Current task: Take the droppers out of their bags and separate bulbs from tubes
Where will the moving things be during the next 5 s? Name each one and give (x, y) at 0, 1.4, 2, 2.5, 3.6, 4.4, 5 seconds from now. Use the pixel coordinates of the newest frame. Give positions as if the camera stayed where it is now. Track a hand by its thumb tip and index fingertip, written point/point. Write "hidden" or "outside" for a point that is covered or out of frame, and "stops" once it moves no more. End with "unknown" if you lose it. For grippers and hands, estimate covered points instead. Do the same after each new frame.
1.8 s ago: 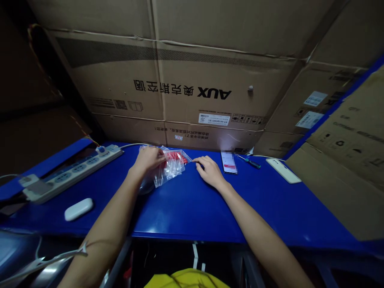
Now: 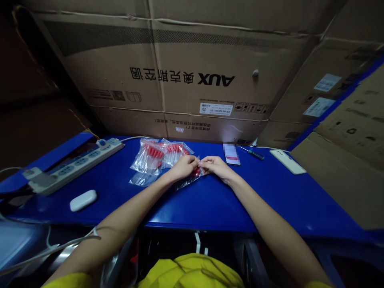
clear zip bag: (190, 176) (191, 175) (192, 172) (191, 170) (194, 156) (191, 149) (195, 148)
bunch of red-bulb droppers: (194, 173) (195, 174) (196, 170) (195, 168) (198, 159) (192, 161) (195, 157)
left hand: (200, 162)/(196, 169) (203, 165)/(197, 173) (200, 159)/(192, 166) (197, 150)/(194, 157) (196, 147)/(191, 149) (202, 144)/(194, 138) (203, 141)/(202, 128)
right hand: (197, 165)/(200, 166) (201, 167)/(206, 159) (207, 165)/(206, 162) (202, 170)/(198, 158) (199, 165)/(201, 156) (192, 168)/(191, 164) (194, 162)/(194, 158)

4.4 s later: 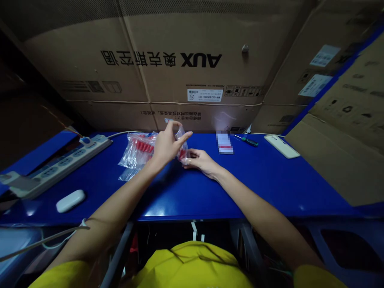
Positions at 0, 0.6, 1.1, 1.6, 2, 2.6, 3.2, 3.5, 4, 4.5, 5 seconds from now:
clear zip bag: (179, 141) (183, 139) (188, 141) (183, 145) (185, 144) (188, 145) (195, 139) (197, 139) (193, 142) (176, 138) (165, 134)
bunch of red-bulb droppers: (182, 153) (184, 148) (191, 148) (185, 153) (189, 153) (191, 152) (195, 150) (196, 150) (197, 152) (199, 152) (196, 161)
left hand: (190, 134)/(182, 128) (191, 131)/(189, 117) (190, 129)/(189, 122) (190, 138)/(180, 128) (189, 144)/(186, 128) (193, 143)/(190, 129) (185, 133)/(188, 141) (193, 146)/(190, 149) (191, 147)/(192, 144) (171, 129)/(178, 129) (153, 122)/(156, 119)
right hand: (181, 161)/(181, 156) (183, 154)/(183, 150) (186, 156)/(189, 149) (180, 157)/(184, 159) (183, 158)/(189, 159) (183, 159)/(189, 158) (189, 149)/(191, 152) (191, 151)/(191, 151) (190, 154)/(192, 155) (200, 157)/(201, 157) (205, 161)/(204, 159)

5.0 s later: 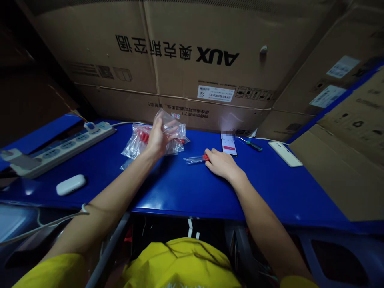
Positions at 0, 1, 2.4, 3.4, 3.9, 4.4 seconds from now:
clear zip bag: (170, 129) (189, 133) (196, 142) (187, 158) (187, 159) (187, 156)
left hand: (160, 114)/(163, 112) (183, 130)/(185, 126) (185, 128)/(185, 136) (198, 138)/(196, 143) (196, 140)/(193, 145) (194, 136)/(190, 141)
right hand: (208, 160)/(207, 158) (205, 153)/(206, 154) (206, 137)/(208, 137) (197, 144)/(199, 146) stops

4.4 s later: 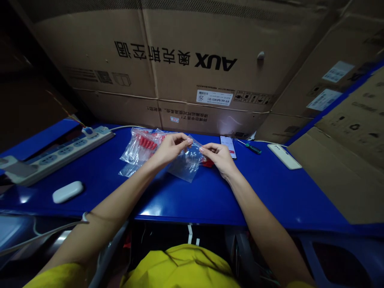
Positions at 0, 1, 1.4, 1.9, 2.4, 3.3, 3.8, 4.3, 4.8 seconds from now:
clear zip bag: (187, 161) (185, 158) (182, 165) (164, 185) (145, 202) (136, 190) (119, 194) (121, 184) (111, 182)
clear bag of red droppers: (141, 147) (141, 147) (141, 147) (141, 147) (141, 147) (147, 142) stops
left hand: (194, 141)/(190, 146) (194, 148)/(196, 140) (196, 153)/(194, 154) (177, 162)/(170, 166) (155, 180)/(145, 183) (148, 146)/(138, 136) (137, 150)/(128, 131) (139, 204)/(136, 179) (126, 177)/(130, 167)
right hand: (199, 149)/(200, 150) (196, 151)/(200, 153) (193, 151)/(197, 152) (177, 161)/(182, 165) (161, 181)/(168, 188) (150, 175)/(151, 173) (133, 163)/(132, 162) (139, 160)/(131, 154) (173, 144)/(177, 130)

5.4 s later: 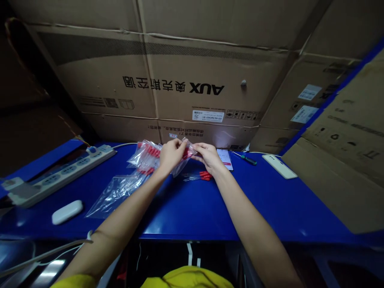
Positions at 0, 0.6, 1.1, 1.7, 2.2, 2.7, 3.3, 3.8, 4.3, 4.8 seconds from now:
clear zip bag: (182, 158) (182, 166) (190, 167) (191, 163) (190, 147) (183, 149) (185, 147) (185, 147) (189, 148) (193, 151)
bunch of red-bulb droppers: (186, 154) (186, 165) (192, 166) (195, 162) (196, 151) (186, 157) (192, 157) (192, 157) (192, 158) (195, 160)
left hand: (188, 139)/(184, 150) (189, 152)/(185, 159) (189, 158)/(187, 163) (193, 153)/(191, 154) (187, 143)/(182, 142) (185, 142)/(185, 137) (186, 145)/(185, 142) (189, 155)/(184, 149) (191, 152)/(188, 148) (192, 152)/(191, 149)
right hand: (191, 147)/(192, 147) (186, 160)/(190, 157) (197, 161)/(197, 162) (201, 159)/(192, 154) (198, 153)/(199, 142) (185, 161)/(188, 155) (192, 155)/(196, 154) (188, 159)/(191, 156) (187, 162)/(189, 157) (186, 162)/(190, 159)

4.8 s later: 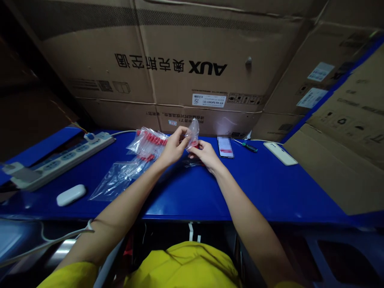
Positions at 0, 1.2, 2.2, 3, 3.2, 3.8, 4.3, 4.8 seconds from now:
clear zip bag: (191, 136) (185, 140) (172, 135) (186, 134) (185, 131) (186, 153) (186, 153) (187, 159)
bunch of red-bulb droppers: (194, 145) (194, 145) (197, 155) (197, 157) stops
left hand: (191, 138)/(190, 135) (174, 135)/(180, 134) (162, 129)/(164, 127) (179, 129)/(177, 129) (180, 128)/(174, 126) (184, 134)/(183, 130) (186, 134)/(186, 139) (194, 139)/(192, 144)
right hand: (185, 148)/(189, 146) (197, 149)/(194, 144) (204, 156)/(200, 154) (201, 147)/(198, 150) (204, 137)/(198, 141) (200, 139)/(197, 140) (200, 142)/(197, 136) (195, 144)/(195, 144)

